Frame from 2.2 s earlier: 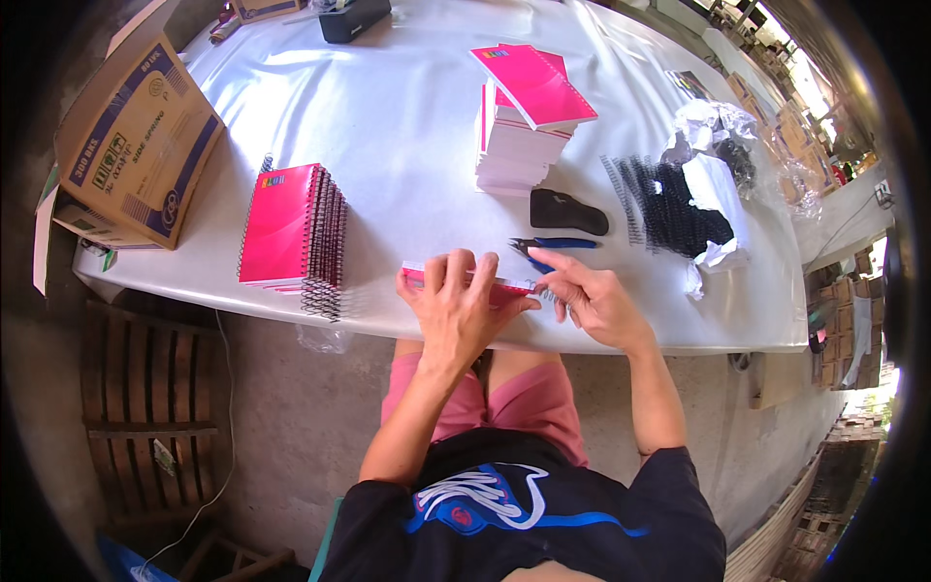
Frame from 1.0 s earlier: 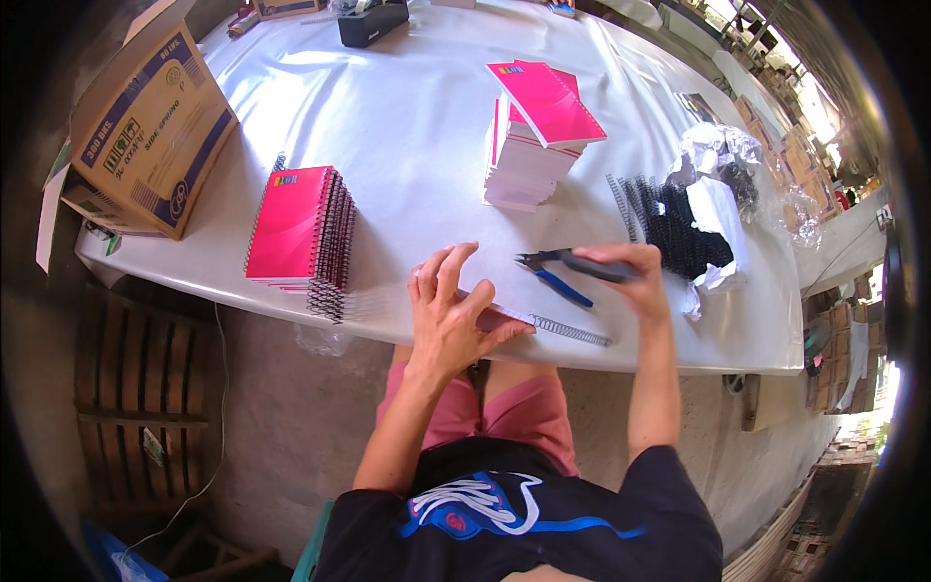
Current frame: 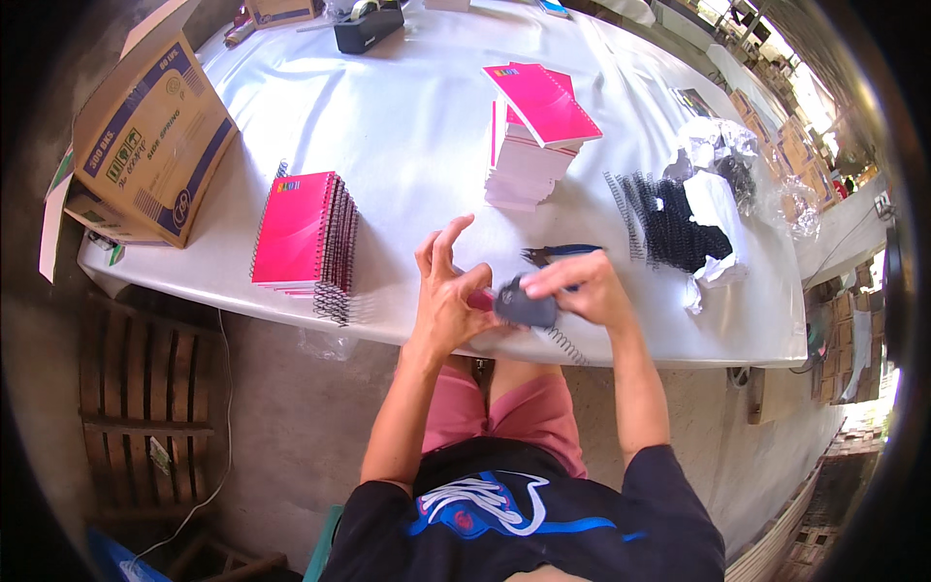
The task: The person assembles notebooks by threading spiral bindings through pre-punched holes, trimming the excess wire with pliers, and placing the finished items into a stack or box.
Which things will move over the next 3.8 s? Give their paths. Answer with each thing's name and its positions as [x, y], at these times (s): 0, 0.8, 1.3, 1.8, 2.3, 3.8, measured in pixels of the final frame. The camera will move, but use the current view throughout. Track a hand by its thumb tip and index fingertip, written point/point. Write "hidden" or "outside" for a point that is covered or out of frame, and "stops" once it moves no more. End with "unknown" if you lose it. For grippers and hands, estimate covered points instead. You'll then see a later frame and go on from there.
pink notebook: [487, 300] [490, 287] [505, 299] [503, 299] [507, 297] [514, 310]
black spiral coil: [548, 329] [568, 321] [535, 299] [542, 308] stops
black rubber pad: [527, 304] [538, 304] [504, 267] [536, 283] [512, 279] [607, 215]
left hand: [524, 327]/[483, 296] [514, 307]/[472, 262] [517, 308]/[456, 250] [520, 313]/[459, 248] [519, 305]/[460, 236] [513, 309]/[463, 269]
right hand: [548, 301]/[534, 291] [541, 295]/[535, 287] [529, 268]/[515, 255] [528, 285]/[520, 271] [529, 274]/[519, 258] [522, 275]/[520, 265]

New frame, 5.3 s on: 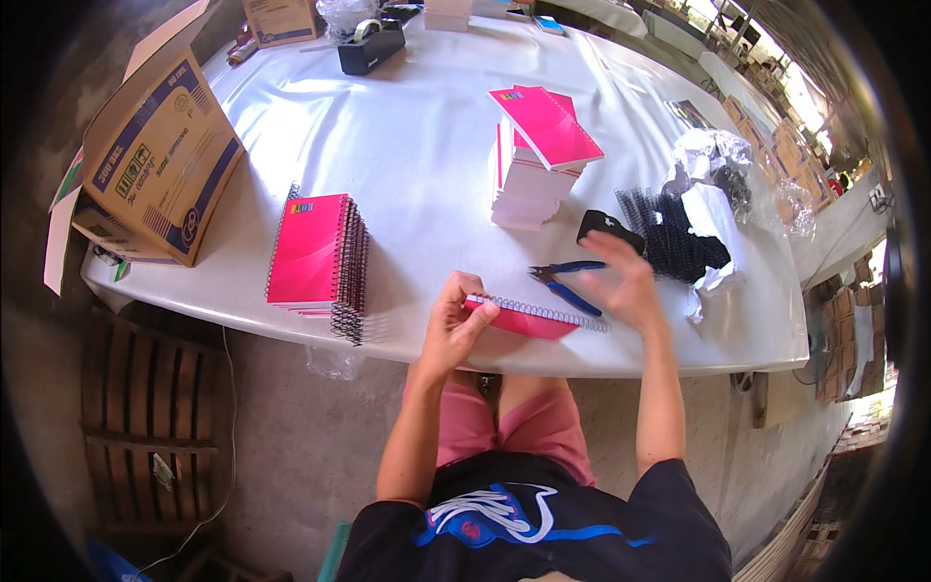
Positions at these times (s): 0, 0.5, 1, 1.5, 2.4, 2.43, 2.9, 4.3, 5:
pink notebook: [522, 319] [499, 294] [487, 271] [479, 284] [311, 232] [312, 227] [310, 245] [302, 247] [302, 247]
pink notebook: [547, 125] [547, 125] [547, 125] [547, 125] [547, 125] [547, 125] [547, 125] [487, 305] [482, 310]
black spiral coil: [537, 311] [515, 281] [508, 268] [478, 268] [266, 205] [271, 205] [276, 230] [271, 242] [271, 242]
blue-handled pliers: [566, 281] [619, 285] [527, 343] [570, 334] [618, 312] stops
left hand: [497, 306]/[485, 298] [486, 302]/[472, 294] [488, 307]/[486, 297] [454, 287]/[427, 276] [260, 293]/[236, 276] [261, 289]/[240, 272] [264, 281]/[271, 261] [547, 306]/[513, 296] [539, 314]/[515, 305]
right hand: [584, 283]/[586, 243] [602, 296]/[614, 254] [526, 372]/[520, 330] [562, 351]/[569, 308] [317, 180]/[320, 156] [318, 184]/[321, 163] [316, 183]/[315, 187] [640, 219]/[641, 212] [576, 309]/[568, 287]

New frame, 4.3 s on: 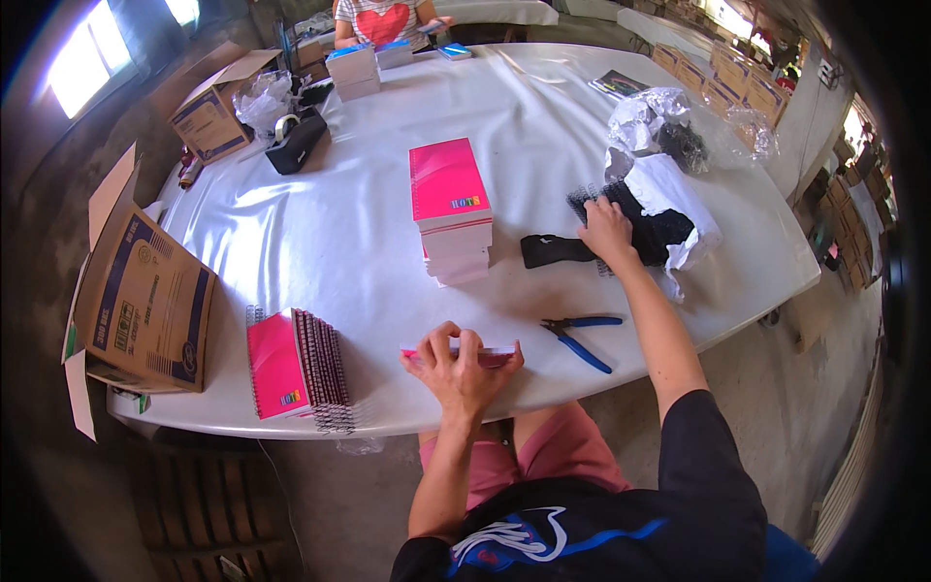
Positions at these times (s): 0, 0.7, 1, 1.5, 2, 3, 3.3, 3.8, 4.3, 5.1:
pink notebook: [463, 358] [459, 364] [460, 365] [464, 364] [470, 365] [480, 362] [483, 358] [487, 361] [490, 360] [435, 335]
black spiral coil: hidden [549, 333] [536, 344] [538, 360] [554, 369] [535, 374] [526, 363] [497, 363] [496, 348] [435, 332]
black rubber pad: [557, 250] [557, 250] [557, 250] [557, 250] [548, 249] [545, 363] [487, 335] [475, 335] [533, 295] [533, 295]
blue-handled pliers: [579, 335] [579, 335] [579, 335] [579, 335] [579, 335] [579, 335] [579, 335] [579, 335] [579, 335] [455, 397]
left hand: [514, 345]/[474, 349] [507, 357]/[479, 357] [509, 359]/[476, 356] [508, 365]/[473, 347] [513, 370]/[469, 362] [511, 381]/[463, 356] [501, 371]/[431, 340] [504, 377]/[422, 332] [454, 351]/[449, 351] [435, 373]/[408, 357]
right hand: [592, 217]/[591, 210] [538, 342]/[521, 326] [525, 351]/[513, 339] [520, 356]/[505, 342] [570, 256]/[560, 238] [526, 344]/[505, 341] [508, 329]/[487, 327] [484, 340]/[462, 334] [589, 326]/[592, 280] [469, 419]/[450, 383]

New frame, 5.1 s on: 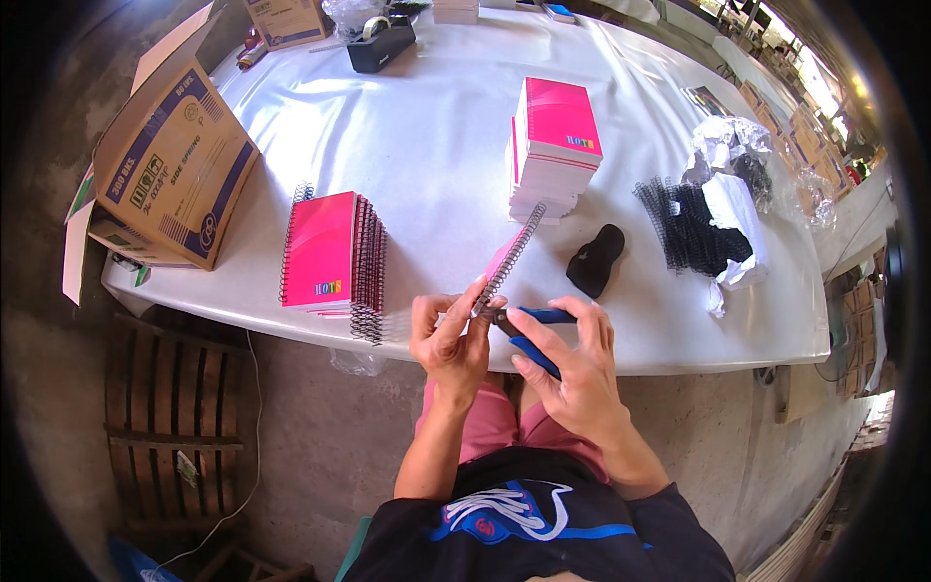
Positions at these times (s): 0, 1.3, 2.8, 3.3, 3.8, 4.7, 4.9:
pink notebook: [502, 265] [312, 206] [323, 246] stops
black spiral coil: [511, 259] [266, 206] [289, 240] stops
black rubber pad: [595, 260] [595, 260] [595, 260] [595, 260] [638, 246] stops
blue-handled pliers: [528, 329] hidden [662, 307] stops
left hand: [494, 303]/[478, 276] [316, 309]/[271, 279] [303, 328]/[248, 311] [561, 143]/[559, 122] [552, 113]/[532, 116] [568, 145]/[566, 114] [566, 142]/[561, 111]
right hand: [521, 359]/[517, 315] [313, 158]/[307, 123] [595, 91]/[622, 76] [543, 313]/[546, 267] [627, 302]/[626, 272] [587, 155]/[591, 147] [592, 143]/[593, 139]

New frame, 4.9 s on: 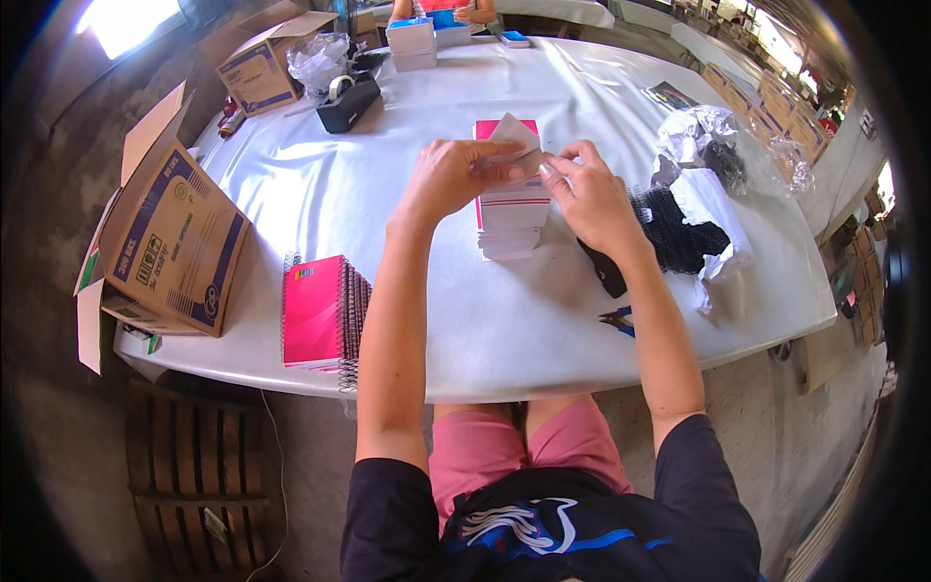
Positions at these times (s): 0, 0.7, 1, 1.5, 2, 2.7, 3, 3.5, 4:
pink notebook: [508, 148] [509, 147] [510, 147] [507, 144] [522, 234] [496, 333] [493, 340] [499, 332] [499, 330]
black spiral coil: hidden hidden hidden hidden hidden [626, 187] [581, 326] stops
left hand: [520, 178]/[513, 148] [523, 181]/[516, 146] [523, 177]/[516, 144] [503, 146]/[486, 102] [461, 252]/[464, 229] [546, 333]/[506, 320] [543, 339]/[509, 329] [551, 339]/[512, 315] [549, 337]/[518, 313]
right hand: [544, 175]/[548, 169] [552, 169]/[550, 156] [551, 166]/[550, 157] [528, 118]/[551, 106] [581, 212]/[601, 150] [641, 205]/[623, 184] [573, 330]/[561, 316] [570, 336]/[559, 327] [571, 332]/[560, 313]

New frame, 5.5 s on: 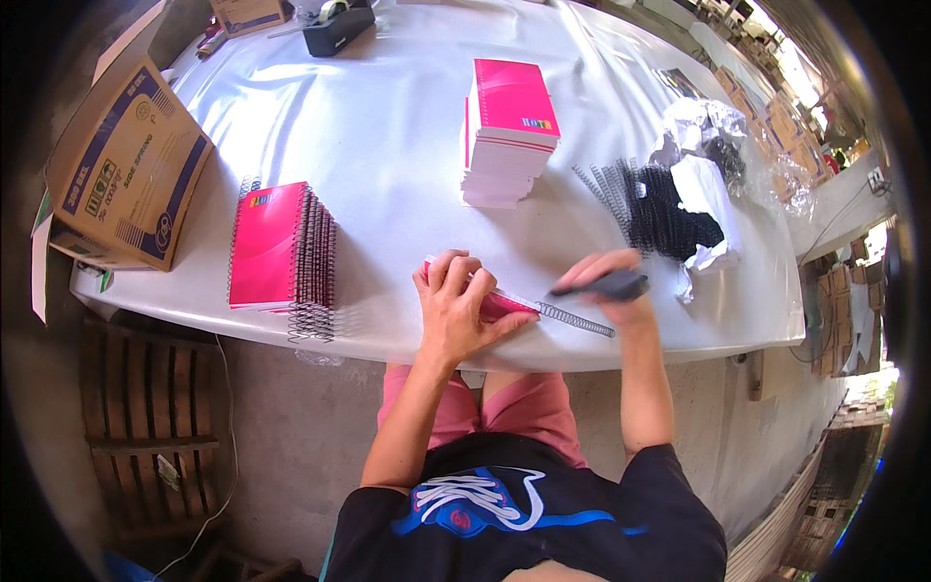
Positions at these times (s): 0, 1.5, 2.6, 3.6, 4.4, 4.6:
pink notebook: [483, 297] [490, 305] [496, 288] [458, 291] [271, 246] [278, 237]
black spiral coil: [576, 320] [522, 306] [516, 279] [454, 280] [237, 241] [246, 223]
black rubber pad: [604, 285] [490, 262] [504, 251] stops
blue-handled pliers: [622, 300] [622, 300] [627, 294] [543, 341] [578, 326] [578, 326]
left hand: [527, 317]/[488, 292] [512, 318]/[443, 271] [484, 300]/[482, 275] [413, 314]/[377, 294] [231, 280]/[225, 262] [223, 266]/[241, 245]
right hand: [580, 286]/[568, 269] [511, 283]/[491, 271] [601, 312]/[610, 278] [537, 353]/[536, 318] [300, 194]/[295, 168] [287, 163]/[281, 164]

